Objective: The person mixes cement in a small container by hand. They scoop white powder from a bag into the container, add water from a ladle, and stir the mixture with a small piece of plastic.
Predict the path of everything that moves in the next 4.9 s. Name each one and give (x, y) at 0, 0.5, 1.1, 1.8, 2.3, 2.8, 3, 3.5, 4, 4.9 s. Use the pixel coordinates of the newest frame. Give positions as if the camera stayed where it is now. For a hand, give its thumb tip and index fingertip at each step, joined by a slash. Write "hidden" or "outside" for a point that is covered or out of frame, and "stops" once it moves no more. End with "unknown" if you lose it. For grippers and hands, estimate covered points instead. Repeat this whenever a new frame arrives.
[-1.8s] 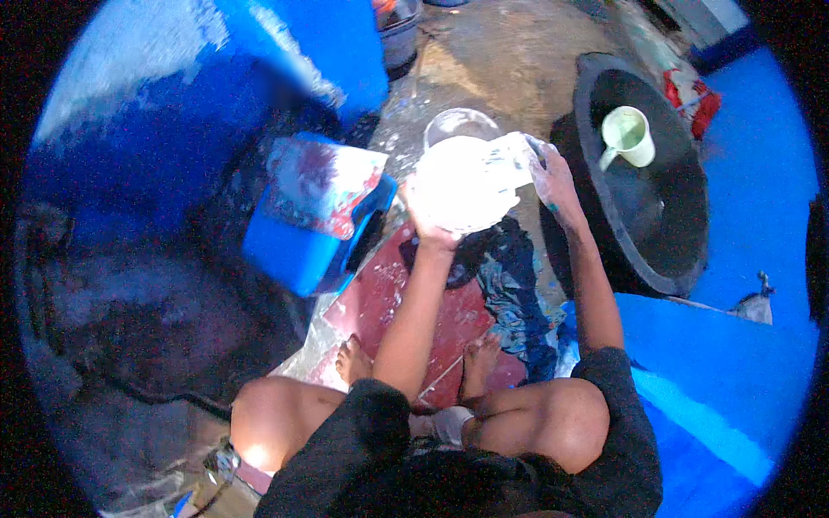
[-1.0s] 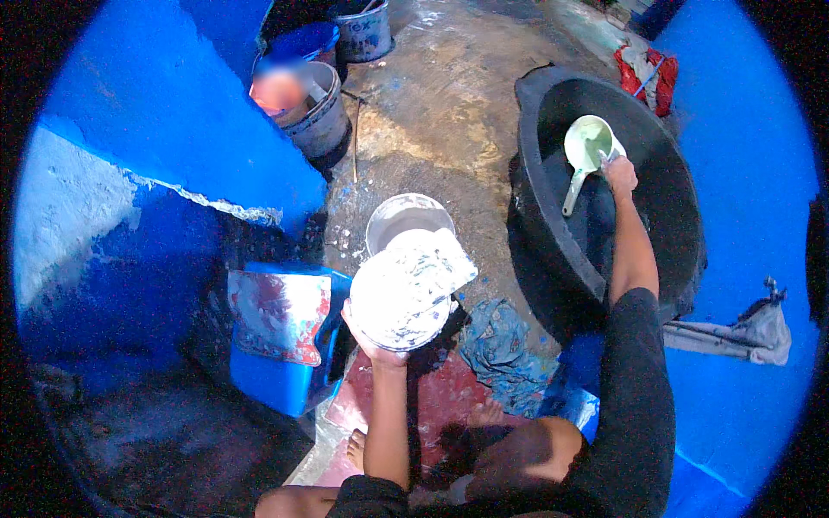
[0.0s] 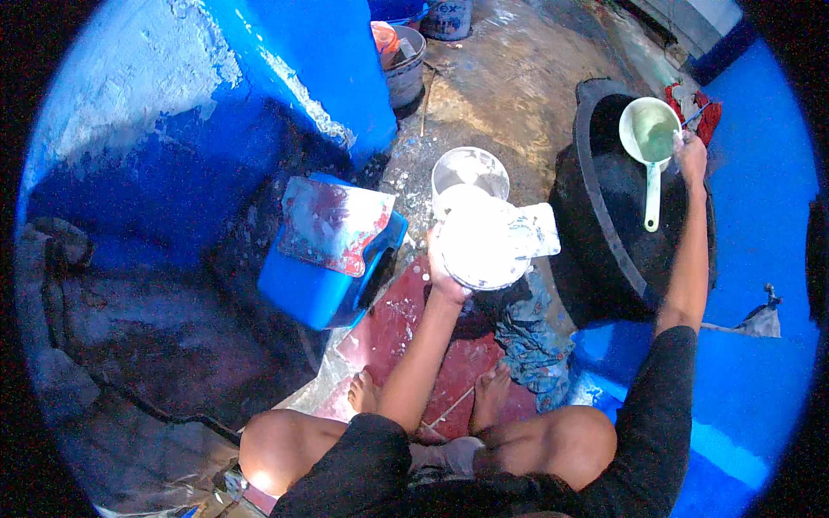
small round container of white cement: (483, 245) (488, 229) (486, 228) (489, 232) (470, 233) (472, 232) (467, 229) (481, 233) (463, 218) (481, 230)
pale green plastic water ladle: (650, 132) (606, 125) (501, 180) (500, 185) (659, 168) (625, 257) stops
flat cement-smeared plastic scraper: (530, 232) (534, 219) (542, 229) (544, 231) (518, 217) (523, 215) (519, 209) (509, 187) (489, 231) (508, 214)
left hand: (434, 226)/(469, 209) (442, 204)/(483, 191) (439, 202)/(481, 185) (442, 204)/(484, 188) (419, 215)/(458, 199) (419, 216)/(457, 197) (416, 214)/(455, 195) (427, 213)/(466, 196) (415, 203)/(451, 185) (433, 209)/(473, 192)
right hand: (674, 133)/(678, 135) (661, 131)/(657, 125) (584, 182)/(592, 182) (593, 175)/(602, 182) (689, 184)/(682, 188) (626, 160)/(621, 159) (536, 205)/(537, 192) (527, 203)/(523, 174) (507, 257)/(493, 243) (517, 222)/(504, 206)

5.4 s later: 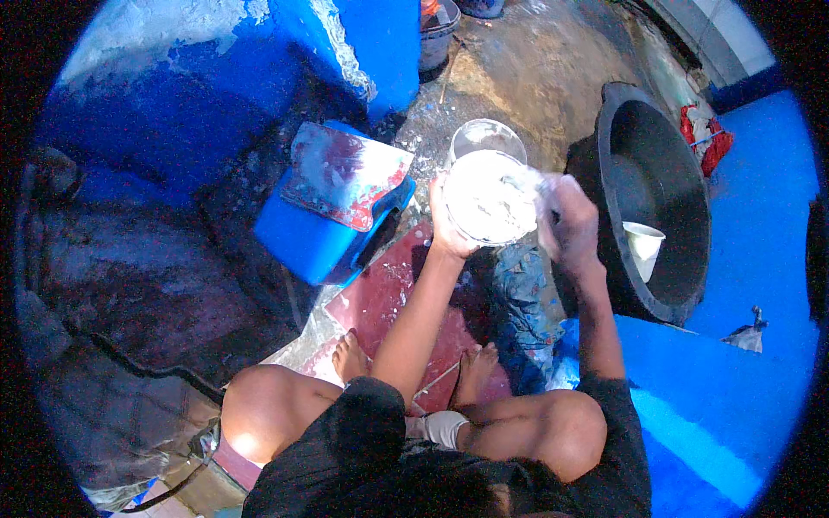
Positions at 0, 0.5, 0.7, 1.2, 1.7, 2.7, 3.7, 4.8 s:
small round container of white cement: (490, 198) (483, 187) (486, 186) (493, 193) (491, 182) (477, 177) (473, 172) (491, 193)
flat cement-smeared plastic scraper: (526, 188) (559, 209) (555, 211) (558, 181) (542, 207) (551, 209) (547, 246) (553, 214)
left hand: (440, 174)/(485, 162) (430, 170)/(472, 154) (433, 170)/(476, 155) (438, 169)/(486, 157) (432, 155)/(478, 145) (418, 157)/(464, 141) (416, 150)/(458, 136) (439, 175)/(480, 160)
right hand: (538, 204)/(536, 181) (568, 209)/(580, 185) (560, 209)/(576, 191) (569, 198)/(588, 178) (550, 226)/(542, 220) (561, 240)/(551, 233) (559, 263)/(557, 255) (570, 216)/(578, 203)

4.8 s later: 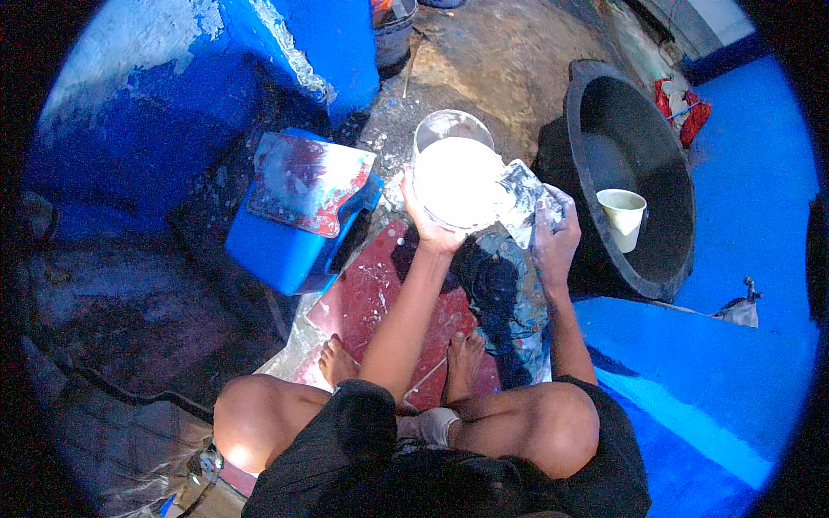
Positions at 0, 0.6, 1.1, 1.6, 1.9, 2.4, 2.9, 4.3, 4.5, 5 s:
small round container of white cement: (459, 185) (482, 206) (472, 202) (473, 208) (468, 203) (462, 191) (451, 176) (449, 183) (450, 184) (461, 195)
flat cement-smeared plastic scraper: (525, 201) (528, 160) (483, 197) (486, 190) (497, 185) (520, 190) (502, 225) (532, 230) (511, 251) (506, 252)
left hand: (403, 172)/(445, 153) (433, 173)/(478, 160) (428, 171)/(465, 158) (430, 174)/(466, 159) (422, 174)/(458, 158) (408, 167)/(453, 151) (389, 159)/(433, 140) (389, 173)/(435, 148) (390, 177)/(439, 147) (403, 190)/(435, 164)
right hand: (542, 201)/(551, 187) (547, 163)/(545, 150) (487, 223)/(474, 209) (497, 202)/(484, 187) (507, 196)/(495, 177) (535, 221)/(533, 197) (519, 251)/(505, 249) (548, 242)/(547, 223) (522, 269)/(528, 247) (515, 264)/(523, 244)

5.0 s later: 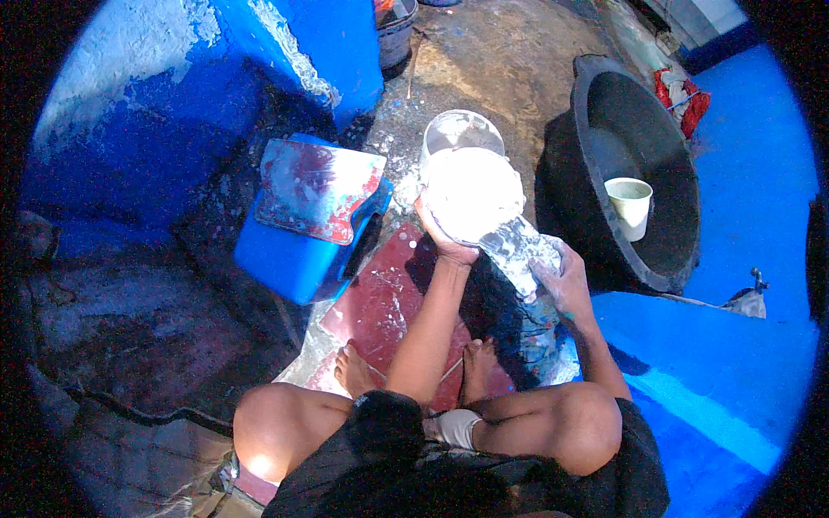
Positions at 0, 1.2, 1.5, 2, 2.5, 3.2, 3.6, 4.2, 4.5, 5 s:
flat cement-smeared plastic scraper: (519, 253) (500, 238) (497, 236) (521, 236) (514, 220) (509, 245) (514, 251) (516, 252) (518, 254) (522, 260)
left hand: (414, 194)/(445, 166) (415, 202)/(441, 175) (417, 198)/(445, 172) (414, 194)/(450, 164) (425, 193)/(464, 164) (408, 190)/(444, 162) stops
right hand: (529, 264)/(535, 243) (503, 237)/(509, 229) (503, 233)/(506, 226) (525, 246)/(535, 219) (537, 251)/(532, 223) (510, 268)/(497, 250) (521, 275)/(503, 256) (523, 279)/(506, 254) (527, 281)/(508, 259) (529, 290)/(511, 263)

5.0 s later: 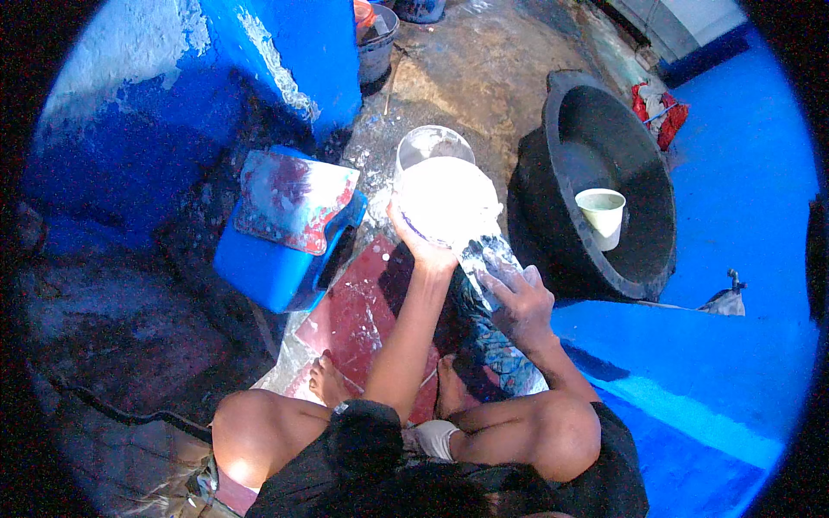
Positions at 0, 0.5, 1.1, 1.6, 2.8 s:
small round container of white cement: (447, 203) (446, 208) (462, 235) (446, 225) (455, 222)
pale green plastic water ladle: (600, 216) (600, 216) (600, 216) (600, 216) (634, 161)
flat cement-smeared plastic scraper: (490, 267) (535, 217) (508, 162) (476, 169) (476, 169)
left hand: (390, 196)/(425, 172) (387, 199)/(429, 174) (403, 218)/(435, 201) (389, 208)/(423, 192) (397, 206)/(431, 186)
right hand: (501, 299)/(481, 272) (546, 233)/(550, 209) (520, 185)/(523, 172) (523, 174)/(532, 166) (651, 147)/(661, 130)

